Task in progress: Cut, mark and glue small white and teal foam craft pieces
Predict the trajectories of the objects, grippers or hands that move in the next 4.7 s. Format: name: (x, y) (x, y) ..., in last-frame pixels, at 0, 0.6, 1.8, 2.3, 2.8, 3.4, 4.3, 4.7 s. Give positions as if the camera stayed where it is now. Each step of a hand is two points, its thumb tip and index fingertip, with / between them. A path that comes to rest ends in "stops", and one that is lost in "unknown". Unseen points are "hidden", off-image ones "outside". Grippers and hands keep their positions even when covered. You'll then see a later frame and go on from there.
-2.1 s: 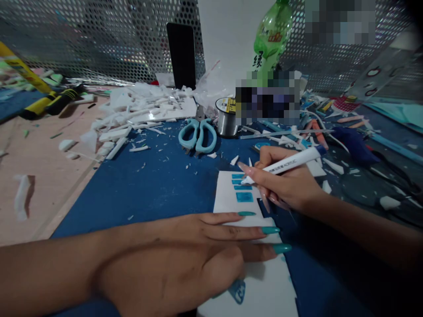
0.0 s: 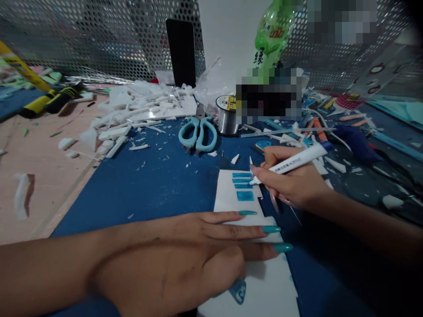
white acrylic marker pen: (288, 165) (291, 163) (298, 157) (325, 165) (333, 165) (341, 160) (286, 159) (284, 160)
translucent blue marker cap: (238, 291) (238, 291) (237, 291) (224, 290) (217, 179) outside (244, 294) (245, 296)
left hand: outside/(270, 267) outside/(266, 267) outside/(286, 278) unknown
right hand: (252, 172)/(279, 178) (256, 170)/(283, 176) (261, 153)/(280, 165) (286, 154)/(279, 159) (337, 150)/(318, 153) (334, 140)/(326, 161) (259, 160)/(272, 173) (257, 164)/(270, 173)

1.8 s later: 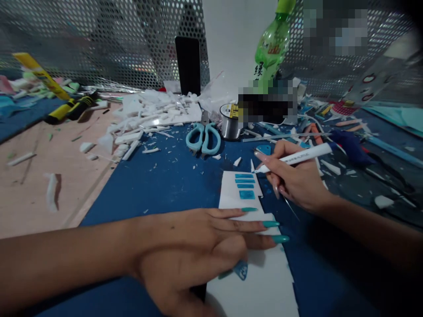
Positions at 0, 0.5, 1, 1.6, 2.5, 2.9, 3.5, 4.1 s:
white acrylic marker pen: (293, 159) (315, 166) (319, 166) (326, 162) (283, 161) (281, 162) (283, 161) (286, 161)
translucent blue marker cap: (241, 269) (231, 260) (223, 178) (244, 284) (246, 275) stops
left hand: outside/(281, 257) outside/(256, 267) (224, 183)/(221, 189) outside/(245, 278) outside/(267, 258) outside/(266, 258) outside/(281, 248) outside/(285, 246)
right hand: (261, 156)/(278, 166) (282, 157)/(277, 161) (320, 153)/(307, 156) (319, 145)/(315, 162) (259, 162)/(270, 173) (257, 165)/(269, 174) (258, 166)/(271, 175) (260, 165)/(273, 174)

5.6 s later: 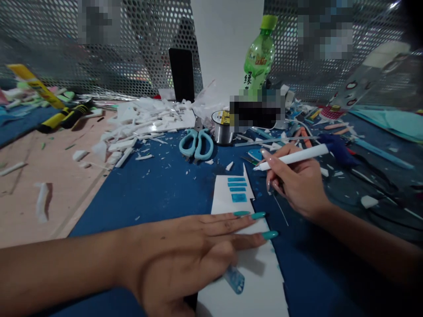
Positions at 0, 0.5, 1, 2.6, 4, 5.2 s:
white acrylic marker pen: (292, 158) (295, 166) (273, 188) hidden hidden hidden
translucent blue marker cap: (234, 279) (222, 219) (214, 181) hidden hidden hidden
left hand: outside/(273, 259) (194, 172)/(198, 189) (209, 178)/(205, 193) (232, 264)/(226, 176) (242, 291)/(253, 212) (230, 273)/(252, 208)
right hand: (266, 158)/(273, 166) (295, 153)/(272, 161) (279, 184)/(269, 192) (298, 152)/(302, 151) (274, 177)/(252, 160) (270, 185)/(243, 179)

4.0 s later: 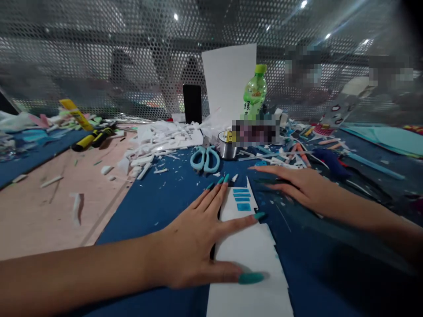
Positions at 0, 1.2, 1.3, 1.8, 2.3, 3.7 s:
left hand: (252, 283)/(258, 215) (241, 271)/(257, 212) unknown
right hand: (274, 185)/(254, 171) (272, 193)/(247, 189) (272, 193)/(248, 188) (273, 194)/(248, 188) (270, 194)/(248, 188) (272, 191)/(247, 186)

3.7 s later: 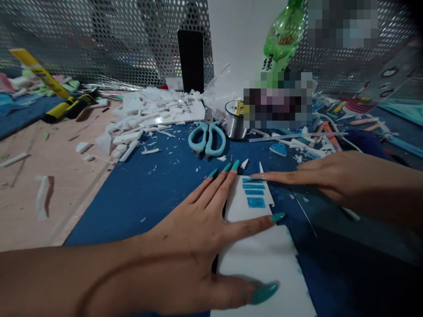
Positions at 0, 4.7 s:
right hand: (295, 184)/(261, 176) (300, 176)/(260, 172)

